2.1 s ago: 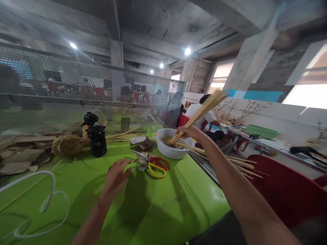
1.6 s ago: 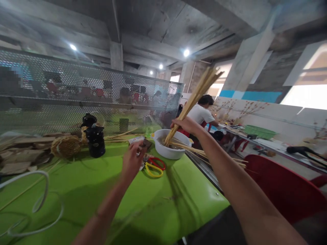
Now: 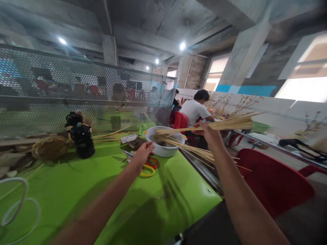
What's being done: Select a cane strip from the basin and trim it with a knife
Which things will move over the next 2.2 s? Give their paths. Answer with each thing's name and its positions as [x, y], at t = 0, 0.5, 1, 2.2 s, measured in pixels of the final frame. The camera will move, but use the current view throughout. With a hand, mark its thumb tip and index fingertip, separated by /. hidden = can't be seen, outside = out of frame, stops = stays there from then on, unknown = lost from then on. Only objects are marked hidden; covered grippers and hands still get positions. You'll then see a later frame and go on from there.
bundle of cane strips: [207, 127] [181, 128] [175, 123] [191, 107]
left hand: [155, 144]/[154, 144] [140, 167]/[139, 168] [135, 169]/[137, 169] [133, 170]/[136, 169]
right hand: [197, 121]/[195, 126] [170, 132]/[172, 136] [163, 132]/[166, 136] [182, 101]/[182, 106]

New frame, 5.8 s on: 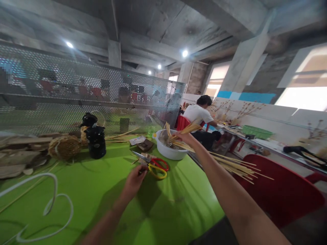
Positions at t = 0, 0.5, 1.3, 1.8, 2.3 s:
bundle of cane strips: [184, 132] [186, 128] [188, 120] [200, 113] [217, 116]
left hand: [147, 171]/[148, 170] [147, 172]/[149, 171] [147, 171]/[148, 170] [153, 144]/[144, 129] [167, 133]/[166, 129]

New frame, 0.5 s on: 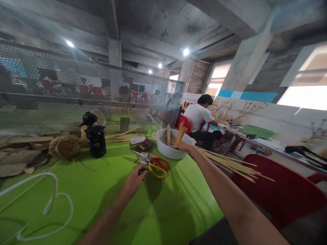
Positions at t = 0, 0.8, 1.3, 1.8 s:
bundle of cane strips: [186, 127] [189, 119] [201, 113] [218, 115]
left hand: [147, 171]/[149, 170] [147, 170]/[148, 170] [153, 143]/[145, 129] [168, 132]/[166, 129]

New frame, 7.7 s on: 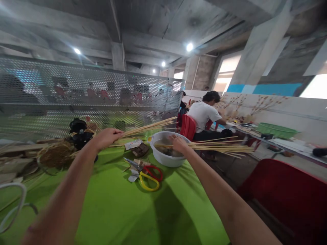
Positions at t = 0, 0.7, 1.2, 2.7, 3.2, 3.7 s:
bundle of cane strips: [124, 135] [188, 126] hidden [212, 126] [212, 126] [214, 127]
left hand: [125, 134]/[125, 136] [144, 141]/[145, 132] [131, 162]/[133, 154] [130, 172]/[134, 167] stops
right hand: [166, 144]/[166, 137] [188, 121]/[186, 124] unknown

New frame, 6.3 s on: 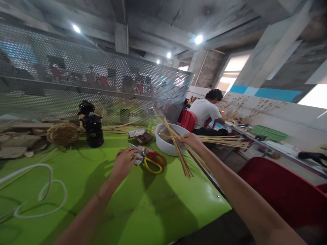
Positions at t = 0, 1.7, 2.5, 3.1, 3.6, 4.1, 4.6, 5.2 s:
bundle of cane strips: [175, 142] [177, 151] stops
single cane strip: hidden [138, 186] [107, 178] [99, 201] [95, 212] [96, 212] [95, 213] [93, 220]
small knife blade with white wrap: [138, 161] [138, 161] [139, 159] [133, 167] [127, 177] stops
left hand: [135, 156]/[139, 153] [130, 152]/[134, 157] [118, 164]/[121, 166] [115, 180]/[118, 178] [123, 173]/[118, 183] [122, 174]/[119, 179] [122, 174]/[119, 172] [126, 178]/[122, 183]
right hand: [179, 140]/[184, 143] [128, 168]/[135, 167] [141, 161]/[139, 161] [133, 168]/[137, 164] [129, 177]/[128, 179] [128, 171]/[128, 168] [126, 177]/[126, 175] [126, 177]/[131, 172]

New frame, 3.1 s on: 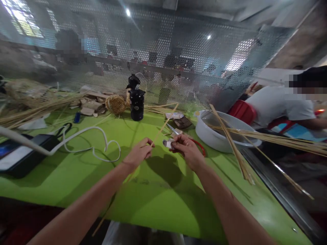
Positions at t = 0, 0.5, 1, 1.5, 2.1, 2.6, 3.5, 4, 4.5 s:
single cane strip: [138, 162] [135, 169] [135, 169] [134, 170] [133, 175] [136, 172] [123, 158] [131, 164] [126, 169]
small knife blade with white wrap: [168, 144] [162, 151] [161, 149] [163, 149] [162, 150] [159, 147] [164, 142] [164, 136] [157, 141]
left hand: [152, 150]/[154, 149] [161, 145]/[154, 153] [160, 146]/[156, 150] [159, 146]/[156, 144] [162, 151]/[157, 154] [159, 145]/[151, 152] [139, 137]/[142, 136] [141, 153]/[147, 151] [141, 155]/[143, 157]
right hand: [171, 144]/[175, 141] [166, 151]/[165, 153] [166, 145]/[165, 142] [163, 150]/[162, 149] [162, 151]/[167, 147] [160, 150]/[158, 147] [165, 143]/[162, 141] [165, 136]/[163, 135] [158, 142]/[156, 141]

